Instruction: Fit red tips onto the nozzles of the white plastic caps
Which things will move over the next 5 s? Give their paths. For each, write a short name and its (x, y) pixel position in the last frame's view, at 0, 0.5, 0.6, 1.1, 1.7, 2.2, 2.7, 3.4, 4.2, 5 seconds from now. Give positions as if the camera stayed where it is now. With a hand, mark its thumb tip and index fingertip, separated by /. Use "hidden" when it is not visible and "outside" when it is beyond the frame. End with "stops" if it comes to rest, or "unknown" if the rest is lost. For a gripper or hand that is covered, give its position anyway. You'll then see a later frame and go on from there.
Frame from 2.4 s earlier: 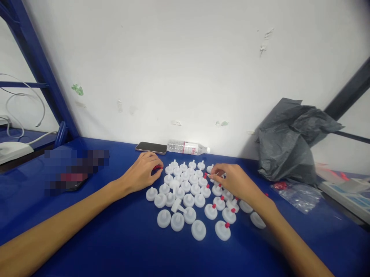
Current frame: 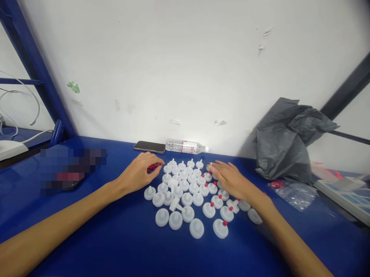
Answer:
white plastic cap: (209, 167) (187, 174) (184, 177) (184, 183) (184, 182) (185, 184) (184, 182) (237, 168) hidden (231, 174)
white plastic cap: (199, 165) (199, 165) (199, 165) (199, 165) (199, 165) (199, 165) (199, 165) (199, 165) (199, 165) (182, 177)
small red tip: hidden (173, 173) hidden hidden hidden (176, 182) (175, 180) (233, 164) hidden (234, 170)
left hand: (161, 166)/(164, 165) (169, 174)/(177, 171) (171, 179)/(180, 177) (172, 182)/(183, 179) (174, 182)/(182, 178) (174, 185)/(177, 185) (176, 184)/(180, 185) (158, 165)/(160, 163) (158, 167)/(158, 168) (165, 173)/(173, 169)
right hand: (212, 169)/(207, 167) (199, 183)/(188, 178) (194, 187)/(183, 185) (196, 189)/(184, 192) (198, 188)/(182, 187) (193, 193)/(191, 200) (195, 190)/(185, 192) (234, 163)/(235, 163) (207, 164)/(201, 163) (179, 183)/(175, 174)

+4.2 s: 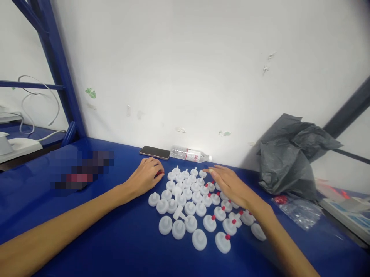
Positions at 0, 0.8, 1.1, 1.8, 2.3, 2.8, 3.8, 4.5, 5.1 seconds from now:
white plastic cap: (203, 173) (187, 185) (187, 188) (185, 185) (183, 183) (213, 172) hidden hidden hidden
white plastic cap: hidden hidden hidden hidden hidden hidden (205, 173) (194, 181) (192, 188)
small red tip: hidden hidden (182, 182) (180, 180) (179, 178) (210, 169) hidden hidden hidden
small red tip: hidden hidden hidden hidden hidden hidden hidden (178, 180) (184, 187)
left hand: (163, 173)/(163, 174) (172, 180)/(179, 176) (176, 186)/(183, 183) (175, 188)/(183, 185) (175, 179)/(183, 177) (161, 172)/(164, 168) (163, 168)/(166, 166) (174, 182)/(182, 179) (179, 192)/(187, 189)
right hand: (212, 174)/(205, 172) (185, 191)/(181, 182) (184, 195)/(183, 182) (184, 195)/(182, 187) (189, 187)/(181, 176) (212, 169)/(210, 169) (206, 174)/(201, 169) (193, 183)/(190, 167) (188, 191)/(183, 179)

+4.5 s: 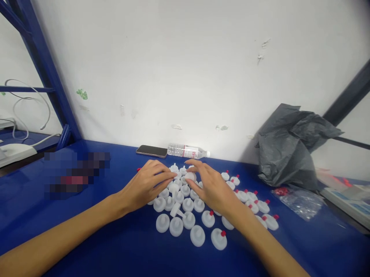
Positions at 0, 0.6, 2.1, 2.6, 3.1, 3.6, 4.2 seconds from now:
white plastic cap: (190, 178) (188, 185) (180, 184) (210, 167) hidden hidden hidden
small red tip: (174, 178) (180, 185) hidden (206, 164) hidden hidden hidden
left hand: (170, 180)/(178, 177) (175, 189)/(183, 186) (173, 180)/(179, 177) (157, 171)/(157, 169) (157, 170)/(158, 171) (160, 167)/(164, 165) (164, 171)/(172, 167)
right hand: (190, 180)/(185, 164) (184, 188)/(179, 177) (182, 187)/(173, 176) (205, 166)/(204, 166) (203, 171)/(201, 172) (198, 175)/(198, 177) (202, 169)/(201, 167)

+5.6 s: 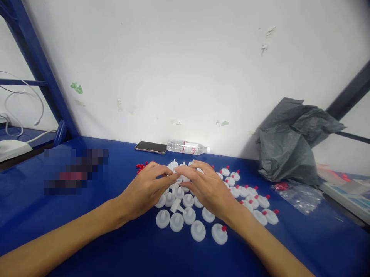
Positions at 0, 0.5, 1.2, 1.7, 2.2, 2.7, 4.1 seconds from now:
white plastic cap: (184, 178) (178, 180) (191, 169) (199, 172) hidden hidden hidden
small red tip: hidden hidden (185, 168) (196, 169) hidden hidden hidden
left hand: (172, 180)/(182, 179) (172, 180)/(175, 186) (169, 170)/(176, 165) (157, 166)/(159, 164) (156, 168)/(158, 167) (155, 169)/(158, 170) (156, 166)/(154, 168)
right hand: (185, 181)/(177, 170) (188, 186)/(173, 178) (192, 173)/(185, 167) (196, 171)/(197, 169) (195, 175)/(197, 176) (197, 176)/(199, 179) (198, 175)/(197, 174)

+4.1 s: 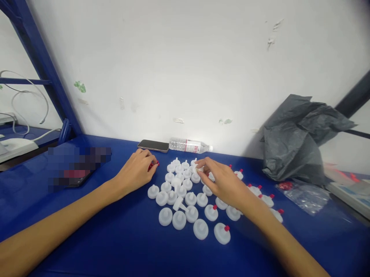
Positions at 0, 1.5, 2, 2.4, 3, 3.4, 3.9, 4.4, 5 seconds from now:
white plastic cap: (199, 169) (191, 177) (187, 181) (183, 180) (183, 183) (183, 183) (202, 169) (204, 179) (200, 185)
small red tip: hidden (180, 181) (181, 185) hidden hidden hidden (196, 166) (199, 177) (201, 181)
left hand: (157, 164)/(156, 165) (176, 183)/(186, 179) (176, 185)/(184, 184) (174, 187)/(184, 190) (173, 186)/(183, 191) (172, 187)/(183, 190) (165, 163)/(169, 161) (155, 166)/(150, 168) (154, 166)/(152, 168)
right hand: (200, 173)/(199, 172) (190, 180)/(186, 171) (187, 186)/(180, 172) (196, 184)/(178, 178) (194, 185)/(180, 178) (193, 187)/(180, 182) (197, 171)/(193, 165) (196, 179)/(197, 179) (203, 186)/(202, 183)

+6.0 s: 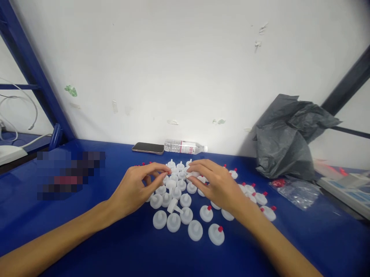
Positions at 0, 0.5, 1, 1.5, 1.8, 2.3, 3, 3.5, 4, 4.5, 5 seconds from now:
white plastic cap: (193, 174) (184, 182) (183, 184) (178, 185) (177, 186) (202, 168) (199, 199) (198, 200) (198, 200) (198, 200) hidden
white plastic cap: hidden hidden hidden hidden hidden hidden hidden hidden (189, 167) (190, 170) (180, 180)
small red tip: (169, 174) (172, 178) (176, 182) (171, 181) (170, 184) (196, 166) (198, 191) (200, 194) (200, 194) (200, 194) hidden
small red tip: hidden hidden hidden hidden hidden hidden hidden hidden hidden (158, 169) (169, 176)
left hand: (167, 175)/(171, 173) (173, 189)/(182, 188) (172, 185)/(178, 183) (170, 181)/(173, 182) (168, 183)/(171, 188) (156, 169)/(161, 167) (143, 175)/(143, 177) (146, 175)/(147, 174) (150, 172)/(150, 174) (157, 171)/(160, 170) (164, 179)/(172, 175)
right hand: (191, 177)/(187, 174) (183, 185)/(179, 184) (180, 190)/(175, 177) (177, 193)/(173, 179) (178, 193)/(172, 182) (201, 168)/(197, 164) (196, 195)/(198, 197) (195, 173)/(199, 181) (190, 180)/(185, 170) (187, 178)/(187, 166) (183, 188)/(175, 183)

